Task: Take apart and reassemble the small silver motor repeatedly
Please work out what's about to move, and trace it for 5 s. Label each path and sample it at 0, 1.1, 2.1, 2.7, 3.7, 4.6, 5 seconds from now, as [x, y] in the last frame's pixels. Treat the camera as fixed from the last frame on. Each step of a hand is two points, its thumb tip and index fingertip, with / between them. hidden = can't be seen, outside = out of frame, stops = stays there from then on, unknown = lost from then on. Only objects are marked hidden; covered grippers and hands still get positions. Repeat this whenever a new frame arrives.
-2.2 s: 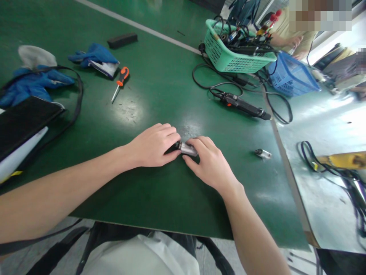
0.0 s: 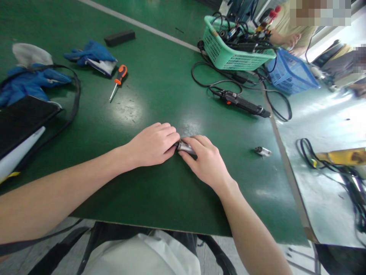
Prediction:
small silver motor with shaft: [263, 152] [263, 152] [263, 152] [263, 152] [263, 152] [256, 149] [182, 135]
larger silver cylindrical motor body: [187, 148] [188, 148] [188, 148] [188, 147] hidden [255, 145] [183, 129]
left hand: [176, 146]/[172, 146] [175, 145]/[171, 145] [174, 145]/[171, 145] [176, 147]/[172, 146] [179, 150]/[168, 143] [176, 144]/[169, 143] [168, 135]/[169, 137]
right hand: [182, 151]/[180, 143] [184, 151]/[181, 143] [185, 151]/[183, 144] [184, 151]/[182, 144] [192, 149]/[178, 144] [260, 144]/[254, 137] [189, 133]/[178, 124]

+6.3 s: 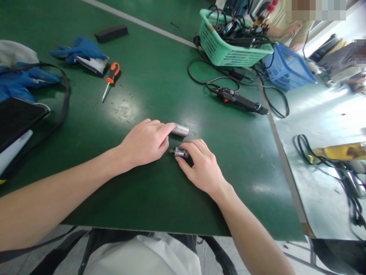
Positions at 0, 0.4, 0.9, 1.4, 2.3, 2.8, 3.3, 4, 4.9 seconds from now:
left hand: [165, 137]/[174, 129] [172, 148]/[170, 145] [171, 152]/[169, 151] [172, 153]/[169, 152] [172, 153]/[169, 152] [171, 153]/[169, 152] [171, 152]/[168, 151] stops

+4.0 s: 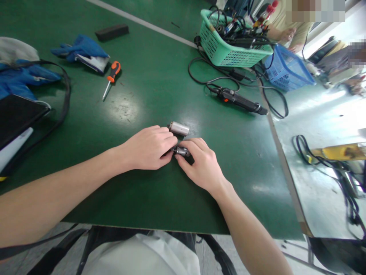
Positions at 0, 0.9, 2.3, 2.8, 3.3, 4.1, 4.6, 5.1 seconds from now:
small silver motor with shaft: [182, 151] [185, 151] [186, 150] [244, 154] [275, 156] [282, 153] stops
larger silver cylindrical motor body: [180, 129] [180, 129] [180, 129] [180, 129] [180, 129] [180, 130] [184, 147] [184, 147]
left hand: [171, 151]/[168, 150] [170, 149]/[167, 148] [174, 150]/[169, 149] [177, 157]/[166, 149] [172, 147]/[166, 147] [165, 140]/[164, 141] [171, 147]/[170, 146] [172, 146]/[169, 146]
right hand: [180, 155]/[178, 150] [183, 153]/[181, 149] [184, 153]/[181, 148] [195, 156]/[184, 151] [273, 155]/[265, 149] [177, 134]/[176, 121] [184, 150]/[178, 142] [181, 151]/[177, 143]

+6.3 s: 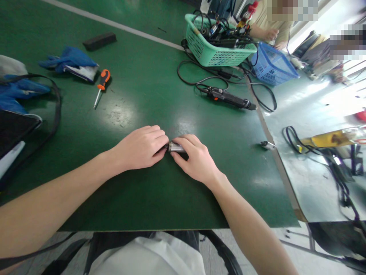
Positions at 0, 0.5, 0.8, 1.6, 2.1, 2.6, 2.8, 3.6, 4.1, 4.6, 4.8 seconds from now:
larger silver cylindrical motor body: [178, 147] [178, 147] [178, 147] [177, 147] [178, 147] [178, 148] [178, 148] [203, 125] [260, 137] [236, 134] [225, 132]
left hand: [165, 148]/[163, 148] [165, 147]/[162, 148] [165, 147]/[162, 148] [164, 147]/[161, 148] [162, 147]/[160, 147] [164, 148]/[160, 148] [165, 148]/[161, 149] [168, 151]/[160, 146] [166, 148]/[160, 147] [163, 144]/[160, 147] [158, 136]/[159, 134]

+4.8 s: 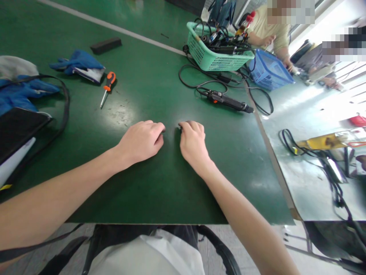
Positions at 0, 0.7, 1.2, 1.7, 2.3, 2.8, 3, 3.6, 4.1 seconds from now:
small silver motor with shaft: hidden [170, 135] [174, 150] [175, 148] stops
larger silver cylindrical motor body: [224, 133] [174, 125] stops
left hand: [160, 135]/[162, 133] [160, 134]/[168, 125] [159, 134]/[168, 126] [166, 147]/[166, 145] [166, 151]/[163, 151] stops
right hand: [186, 131]/[177, 125] [174, 141]/[172, 131] [178, 155]/[175, 149] [178, 155]/[176, 150] [177, 155]/[173, 149] stops

